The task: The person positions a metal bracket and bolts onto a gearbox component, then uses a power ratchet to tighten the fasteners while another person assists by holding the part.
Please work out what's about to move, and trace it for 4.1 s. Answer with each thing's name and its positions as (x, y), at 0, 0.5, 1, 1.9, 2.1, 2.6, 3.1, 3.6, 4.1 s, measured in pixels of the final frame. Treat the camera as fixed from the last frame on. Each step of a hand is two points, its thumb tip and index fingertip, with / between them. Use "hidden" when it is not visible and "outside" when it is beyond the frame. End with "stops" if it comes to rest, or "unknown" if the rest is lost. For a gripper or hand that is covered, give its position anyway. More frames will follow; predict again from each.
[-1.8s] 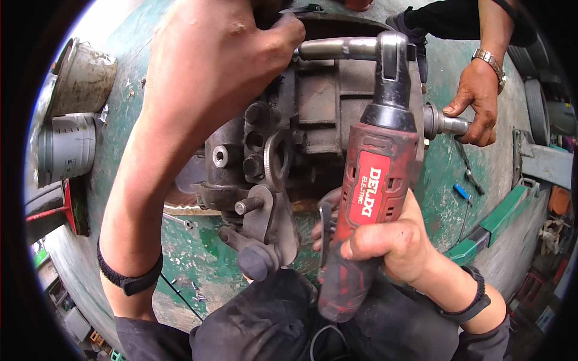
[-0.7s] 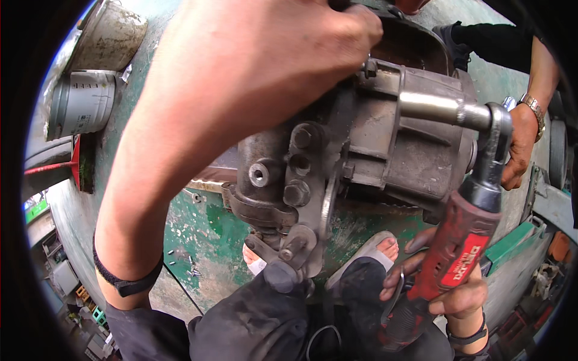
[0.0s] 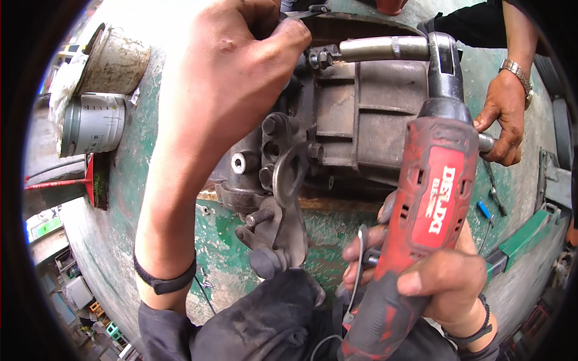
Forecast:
red cordless ratchet: (430, 194) (403, 205) (422, 201) (429, 209) (421, 215) (434, 210) (421, 213) (422, 208) (423, 214)
dark hooked metal bracket: (305, 14) (320, 25) (310, 22) (311, 28) (314, 27) (322, 24) (319, 24) (316, 19) (313, 22)
left hand: (296, 28)/(270, 30) (315, 36)/(296, 42) (299, 35)/(290, 16) (292, 47)/(275, 47) (294, 50)/(278, 52) (298, 56)/(280, 59) (300, 58)/(282, 60) (304, 50)/(285, 55) (305, 53)/(284, 58)
right hand: (405, 290)/(379, 208) (371, 274)/(360, 235) (396, 285)/(378, 202) (393, 292)/(375, 208) (384, 290)/(367, 211) (402, 290)/(378, 212) (395, 297)/(361, 222) (387, 288)/(365, 218) (385, 285)/(356, 221)

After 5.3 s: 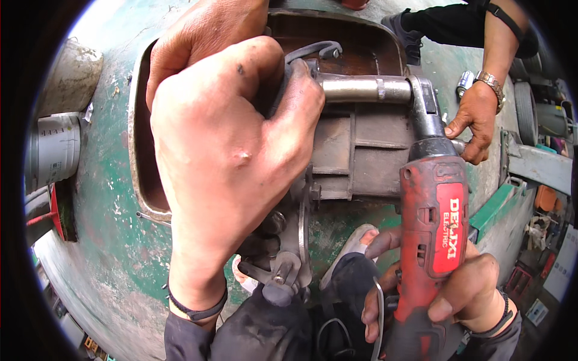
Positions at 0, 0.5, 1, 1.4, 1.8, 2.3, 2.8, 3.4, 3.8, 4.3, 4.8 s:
red cordless ratchet: (433, 221) (496, 203) (499, 254) (475, 217) (484, 222) (480, 236) (483, 215) (473, 210) (477, 206) (479, 207) (472, 212)
dark hooked metal bracket: (309, 51) (313, 60) (290, 64) (290, 57) (293, 54) (293, 56) (294, 54) (295, 55) (298, 51) (303, 46) (304, 47)
left hand: (299, 72)/(263, 100) (304, 83)/(275, 99) (286, 82)/(248, 111) (284, 72)/(247, 100) (289, 69)/(247, 100) (289, 70)/(246, 102) (287, 69)/(247, 101) (289, 72)/(249, 103) (286, 66)/(248, 102) (282, 59)/(242, 99) (281, 61)/(240, 99)
right hand: (443, 317)/(370, 247) (439, 293)/(379, 241) (386, 289)/(340, 238) (385, 261)/(364, 240) (380, 267)/(360, 247) (374, 270)/(355, 259) (375, 272)/(356, 256) (372, 278)/(348, 252) (367, 276)/(351, 260) (365, 278)/(352, 263) (373, 281)/(342, 252)

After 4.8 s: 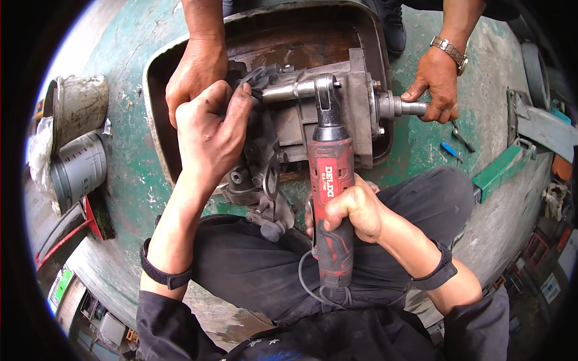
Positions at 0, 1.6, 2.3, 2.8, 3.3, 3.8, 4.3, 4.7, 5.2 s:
red cordless ratchet: (331, 179) (542, 246) (461, 126) (452, 126) (441, 133) stops
curved metal clip bracket: hidden hidden (182, 214) (235, 271) (254, 272) (242, 275) (232, 278) (241, 268) (256, 252)
dark hooked metal bracket: (256, 73) (244, 82) (244, 82) hidden hidden hidden hidden hidden hidden
silver hex bolt: hidden hidden hidden hidden (218, 270) (227, 261) (219, 267) (237, 252) (280, 216)
left hand: (245, 86)/(226, 117) (260, 101)/(227, 115) (147, 184)/(164, 162) (225, 264)/(235, 237) (237, 258)/(240, 255) (224, 258)/(226, 261) (217, 267)/(220, 265) (238, 244)/(244, 238) (283, 205)/(290, 204)
right hand: (330, 225)/(311, 204) (529, 269)/(532, 212) (456, 128)/(462, 122) (451, 121)/(462, 119) (341, 218)/(339, 213) (309, 218)/(306, 212) (306, 211)/(303, 206) (297, 221)/(286, 210) (289, 219)/(287, 206)

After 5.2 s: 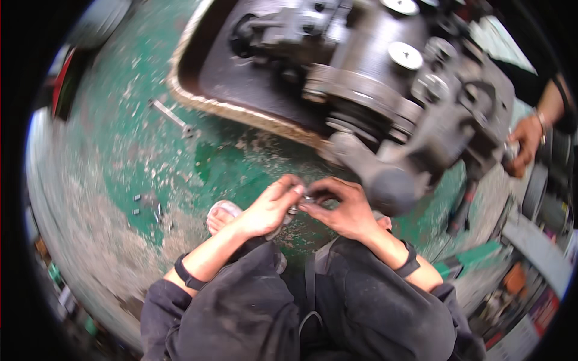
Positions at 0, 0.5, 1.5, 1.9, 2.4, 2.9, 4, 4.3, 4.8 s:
curved metal clip bracket: (222, 232) (295, 211) (298, 211) (294, 217) (301, 214) (305, 215) (303, 220) hidden hidden
silver hex bolt: (305, 198) (328, 181) (416, 138) (413, 135) (422, 134) (436, 141) hidden hidden hidden
left hand: (301, 188)/(304, 191) (309, 168)/(309, 172) (315, 177)/(324, 187) (309, 183)/(315, 192) (320, 181)/(327, 190) (325, 180)/(325, 193) (318, 190)/(321, 189) (212, 200)/(217, 198) (162, 211)/(159, 216)
right hand: (303, 208)/(307, 190) (336, 189)/(338, 173) (397, 153)/(413, 139) (407, 154)/(405, 141) (405, 144)/(415, 140) (415, 150)/(431, 138) (406, 154)/(421, 141) (435, 148)/(452, 136) (444, 143)/(459, 134)

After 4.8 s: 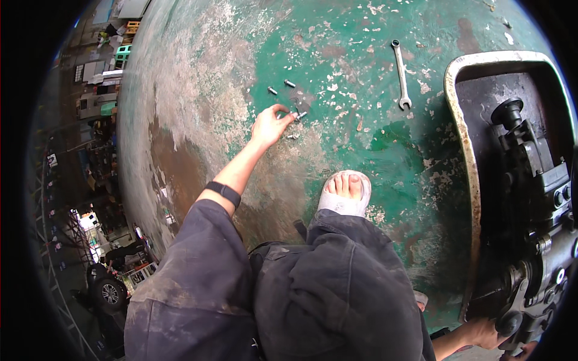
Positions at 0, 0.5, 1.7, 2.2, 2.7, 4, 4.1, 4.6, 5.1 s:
curved metal clip bracket: hidden hidden (432, 267) (474, 279) (473, 279) (491, 302) (488, 303) (498, 300) (497, 293)
small metal bracket: hidden hidden hidden (448, 288) (451, 285) (472, 308) (469, 308) (479, 308) (475, 301)
silver hex bolt: hidden hidden (512, 294) hidden hidden hidden hidden (496, 325) hidden
silver flange bolt: (302, 115) (305, 122) hidden (482, 312) (491, 306) (521, 315) (521, 315) (521, 309) (523, 309)
left hand: (295, 116)/(284, 115) (307, 120)/(301, 123) (460, 261)/(453, 266) (474, 292)/(468, 272) (476, 283)/(463, 276) (496, 310)/(480, 297) (493, 312)/(474, 300) (505, 305)/(478, 305) (507, 288)/(483, 294)
right hand: (506, 308)/(515, 312) (505, 315)/(512, 312) (505, 302)/(509, 301) (463, 302)/(483, 296) (470, 297)/(488, 302) (509, 302)/(512, 302) (508, 302)/(512, 304) (509, 300)/(513, 301) (519, 290)/(516, 296)

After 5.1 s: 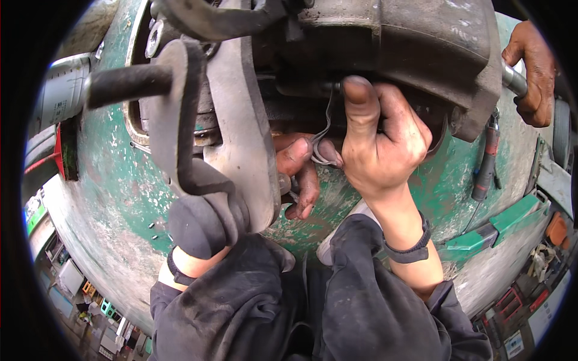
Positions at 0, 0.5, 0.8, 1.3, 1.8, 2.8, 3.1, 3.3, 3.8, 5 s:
curved metal clip bracket: (323, 134) (320, 127) (321, 128) (329, 107) (338, 105) (324, 133) (302, 134) (297, 127) (307, 128) (297, 127)
small metal bracket: (294, 195) hidden hidden hidden hidden (337, 215) (336, 211) (335, 209) (337, 208) (329, 209)
silver flange bolt: (336, 87) (346, 88) (342, 87) (352, 87) (351, 85) (342, 87) (331, 92) (321, 90) (327, 87) (332, 91)
left hand: (298, 123)/(327, 156) (274, 132)/(313, 154) (262, 140)/(302, 155) (266, 154)/(299, 160) (296, 104)/(325, 133) (307, 112)/(315, 150) (300, 126)/(298, 151) (284, 112)/(291, 150) (303, 122)/(297, 154) (285, 111)/(295, 152)
right hand: (322, 85)/(352, 84) (349, 93)/(365, 85) (337, 80)/(360, 95) (351, 95)/(368, 76) (349, 93)/(371, 72) (347, 93)/(361, 77) (336, 109)/(351, 87) (328, 99)/(341, 96) (333, 102)/(346, 90) (335, 103)/(351, 82)

